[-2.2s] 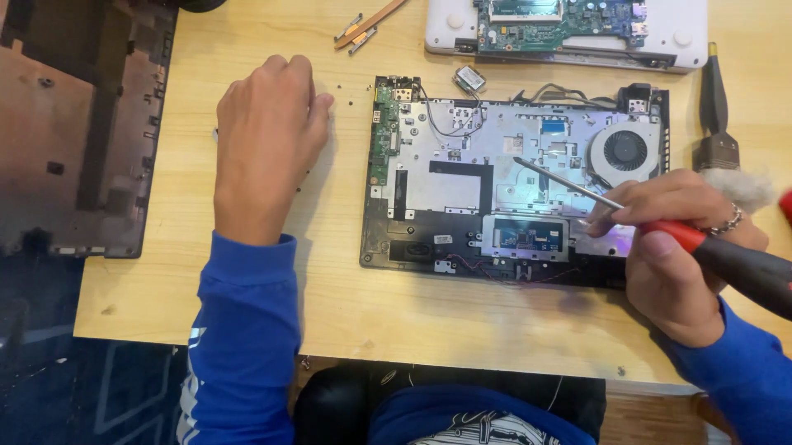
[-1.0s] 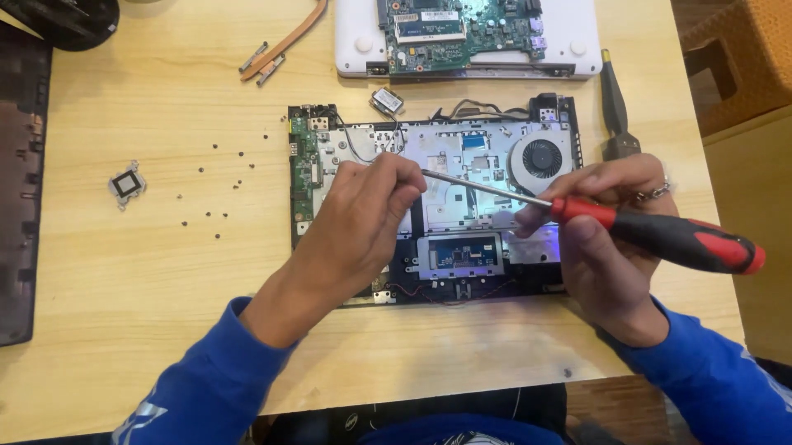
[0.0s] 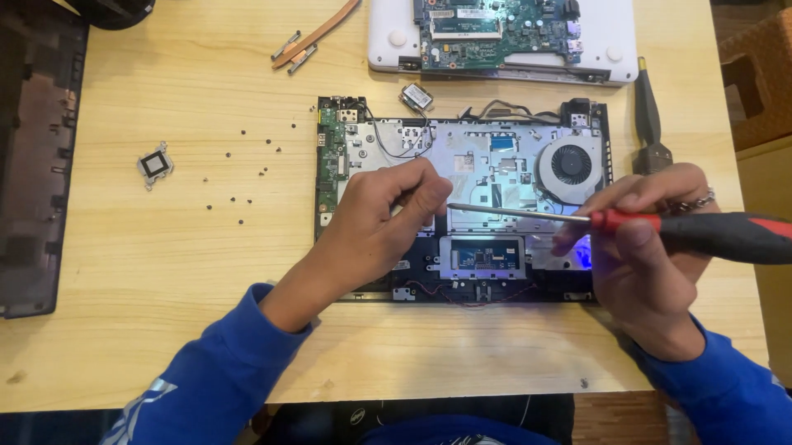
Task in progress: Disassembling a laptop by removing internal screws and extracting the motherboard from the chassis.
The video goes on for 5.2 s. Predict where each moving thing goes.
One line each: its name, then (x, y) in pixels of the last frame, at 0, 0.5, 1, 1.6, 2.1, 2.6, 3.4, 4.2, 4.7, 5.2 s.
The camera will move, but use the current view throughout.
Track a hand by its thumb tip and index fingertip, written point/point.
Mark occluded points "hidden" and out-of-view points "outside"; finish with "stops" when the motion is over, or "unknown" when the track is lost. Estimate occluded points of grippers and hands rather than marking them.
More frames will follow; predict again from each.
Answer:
red and black screwdriver: (631, 225) (632, 226) (625, 239) (643, 224) (627, 215) (635, 210) (582, 142) (546, 189) (547, 225) (533, 250)
tiny black screw: (448, 205) (452, 204) (448, 209) (450, 204) (451, 235) (456, 245) (436, 255) (416, 264) (413, 267) hidden
left hand: (447, 183)/(436, 219) (450, 190)/(443, 219) (450, 191)/(431, 218) (443, 180)/(446, 200) (438, 187)/(429, 199) (447, 199)/(444, 202) (442, 205)/(440, 210) (442, 235)/(440, 223) (447, 283)/(452, 264) (448, 276)/(451, 266)
right hand: (633, 225)/(631, 206) (631, 227)/(636, 204) (614, 246)/(630, 217) (643, 224)/(636, 208) (641, 211)/(620, 204) (634, 207)/(604, 202) (564, 126)/(538, 156) (518, 182)/(524, 186) (483, 237)/(529, 217) (454, 279)/(470, 234)

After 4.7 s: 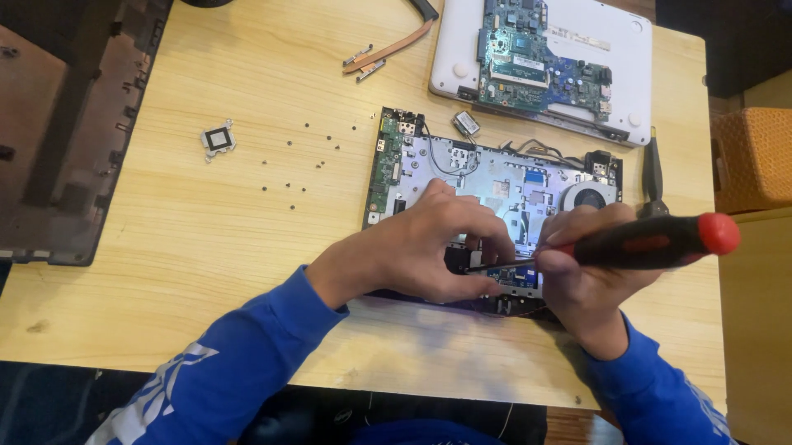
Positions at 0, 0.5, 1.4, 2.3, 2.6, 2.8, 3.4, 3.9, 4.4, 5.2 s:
red and black screwdriver: (594, 250) (585, 268) (564, 242) (552, 238) (572, 258) (555, 253) (573, 262) (574, 233) (584, 242) (640, 205)
left hand: (495, 289)/(499, 273) (496, 283)/(500, 274) (498, 283)/(508, 271) (495, 278)/(510, 266) (505, 282)/(501, 270) (504, 284)/(510, 275) (516, 286)/(512, 275) (508, 279)/(506, 275) (495, 270)/(542, 257) (475, 275)/(472, 267)
right hand: (539, 252)/(576, 242) (516, 283)/(527, 248) (519, 273)/(526, 241) (530, 273)/(519, 239) (531, 283)/(534, 230) (528, 275)/(530, 244) (513, 280)/(550, 257) (520, 269)/(525, 238) (544, 271)/(530, 215) (584, 209)/(601, 189)

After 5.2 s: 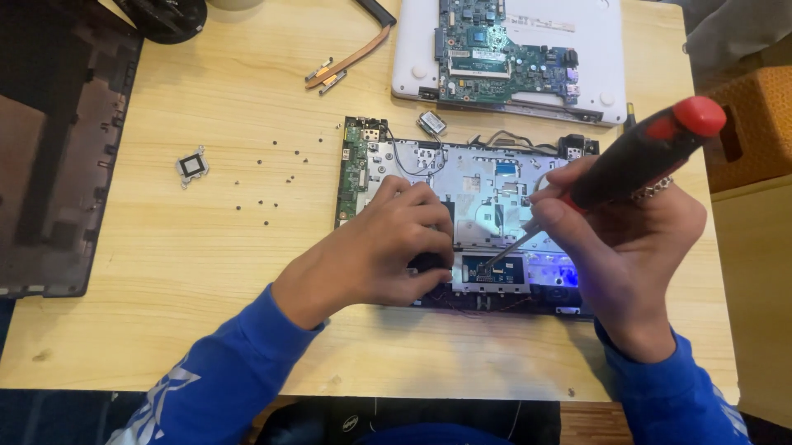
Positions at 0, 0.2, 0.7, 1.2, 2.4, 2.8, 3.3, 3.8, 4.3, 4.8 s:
red and black screwdriver: (588, 189) (576, 195) (559, 198) (554, 197) (544, 231) (524, 221) (514, 225) (561, 183) (551, 187) (694, 247)
silver metal touchpad bracket: (490, 272) (490, 272) (499, 262) (489, 256) (481, 263) (486, 264) (485, 270) (489, 268) (490, 273) (507, 234)
left hand: (447, 274)/(443, 266) (446, 267)/(444, 266) (451, 262)/(443, 257) (444, 250)/(439, 251) (444, 289)/(463, 245) (452, 282)/(473, 252) (467, 275)/(468, 262) (461, 250)/(463, 245) (443, 280)/(451, 250) (432, 225)/(452, 241)
right hand: (534, 199)/(549, 177) (525, 206)/(541, 191) (510, 210)/(527, 200) (509, 209)/(527, 196) (486, 247)/(502, 224) (515, 253)/(514, 188) (501, 257)/(504, 198) (532, 209)/(548, 157) (517, 211)/(556, 179) (667, 241)/(738, 214)

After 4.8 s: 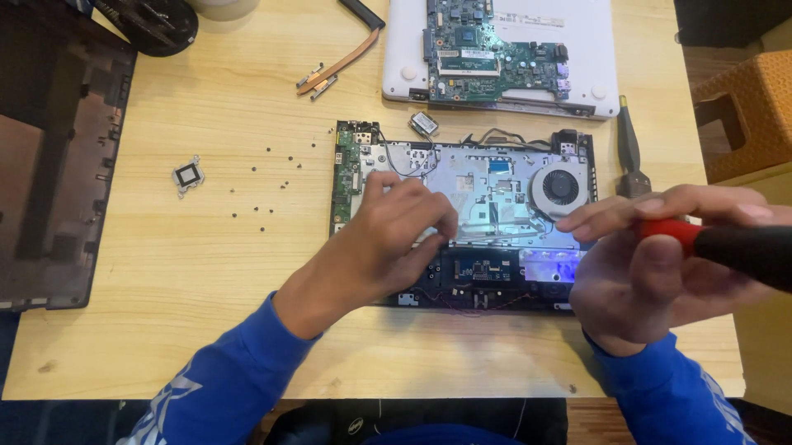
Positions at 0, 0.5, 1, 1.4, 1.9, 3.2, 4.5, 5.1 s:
red and black screwdriver: (681, 237) (633, 196) (590, 207) (612, 200) (577, 173) (509, 236) (546, 318) (547, 304)
silver metal touchpad bracket: (499, 231) (476, 234) (477, 230) (483, 228) (484, 220) (477, 256) (497, 342) (490, 299)
left hand: (424, 224)/(443, 239) (434, 221)/(439, 200) (436, 224)/(431, 210) (437, 226)/(436, 214) (455, 239)/(448, 239) (280, 133)/(269, 140) (286, 133)/(267, 136) (288, 132)/(268, 136)
right hand: (655, 232)/(722, 203) (578, 180)/(628, 169) (525, 195)/(587, 188) (555, 184)/(606, 176) (564, 147)/(577, 149) (484, 264)/(478, 227) (513, 350)/(492, 283) (505, 325)/(505, 273)

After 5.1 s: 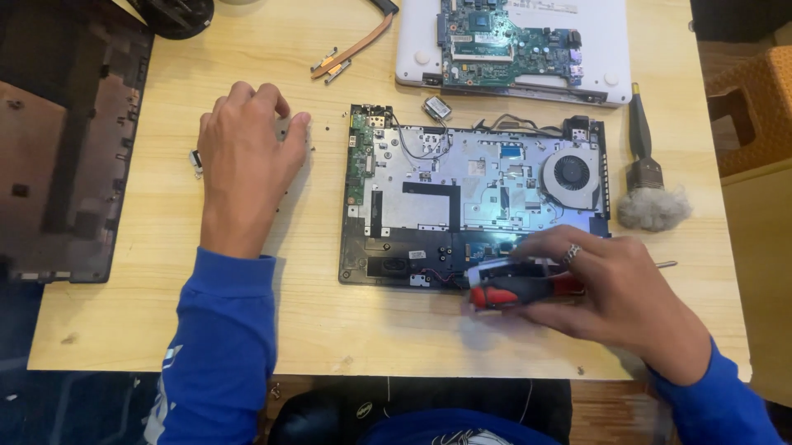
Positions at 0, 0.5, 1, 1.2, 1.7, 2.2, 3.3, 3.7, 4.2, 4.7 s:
red and black screwdriver: (557, 286) (538, 253) (539, 252) (549, 248) (541, 261) (581, 239) (695, 208) (619, 219) (599, 225) (609, 228)
silver metal touchpad bracket: (501, 279) (484, 249) (484, 250) (484, 249) (482, 251) (489, 250) stops
left hand: (302, 116)/(283, 120) (302, 117)/(282, 122) (295, 116)/(281, 118) (264, 112)/(265, 115) (274, 120)/(278, 125) (266, 131)/(273, 137) (381, 135)/(374, 155) (440, 178)/(434, 188) (454, 197)/(450, 207) (454, 197)/(452, 208)
right hand: (516, 306)/(516, 256) (502, 276)/(493, 231) (509, 265)/(497, 221) (520, 259)/(513, 220) (518, 270)/(502, 239) (585, 235)/(564, 216) (724, 216)/(719, 193) (621, 231)/(631, 214) (594, 233)/(605, 219) (614, 239)/(620, 226)

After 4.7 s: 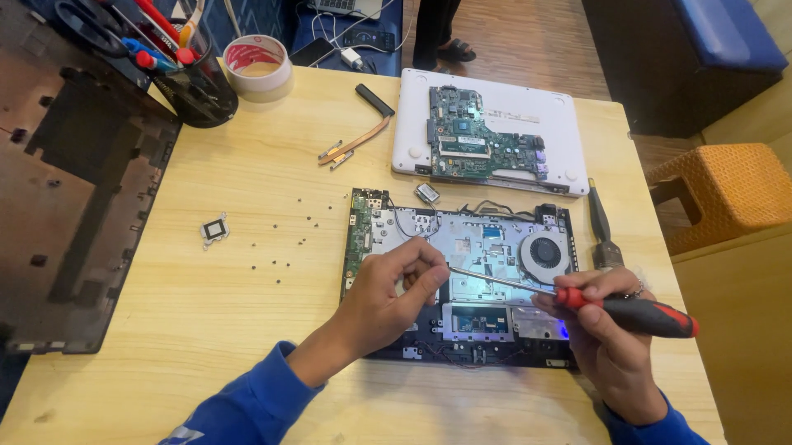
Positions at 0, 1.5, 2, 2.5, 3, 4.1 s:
red and black screwdriver: (579, 300) (579, 311) (580, 302) (568, 309) (558, 308) (556, 309)
tiny black screw: (448, 267) (444, 267) (448, 275) (440, 319) stops
left hand: (444, 272)/(442, 281) (439, 265)/(439, 271) (436, 262)/(435, 278) (432, 327)/(437, 307) (426, 328)/(428, 317) (425, 327)/(427, 319)
right hand: (585, 311)/(588, 299) (577, 324)/(590, 312) (591, 314)/(592, 300) (577, 305)/(576, 295) (563, 301)/(564, 294) (560, 303)/(561, 296)

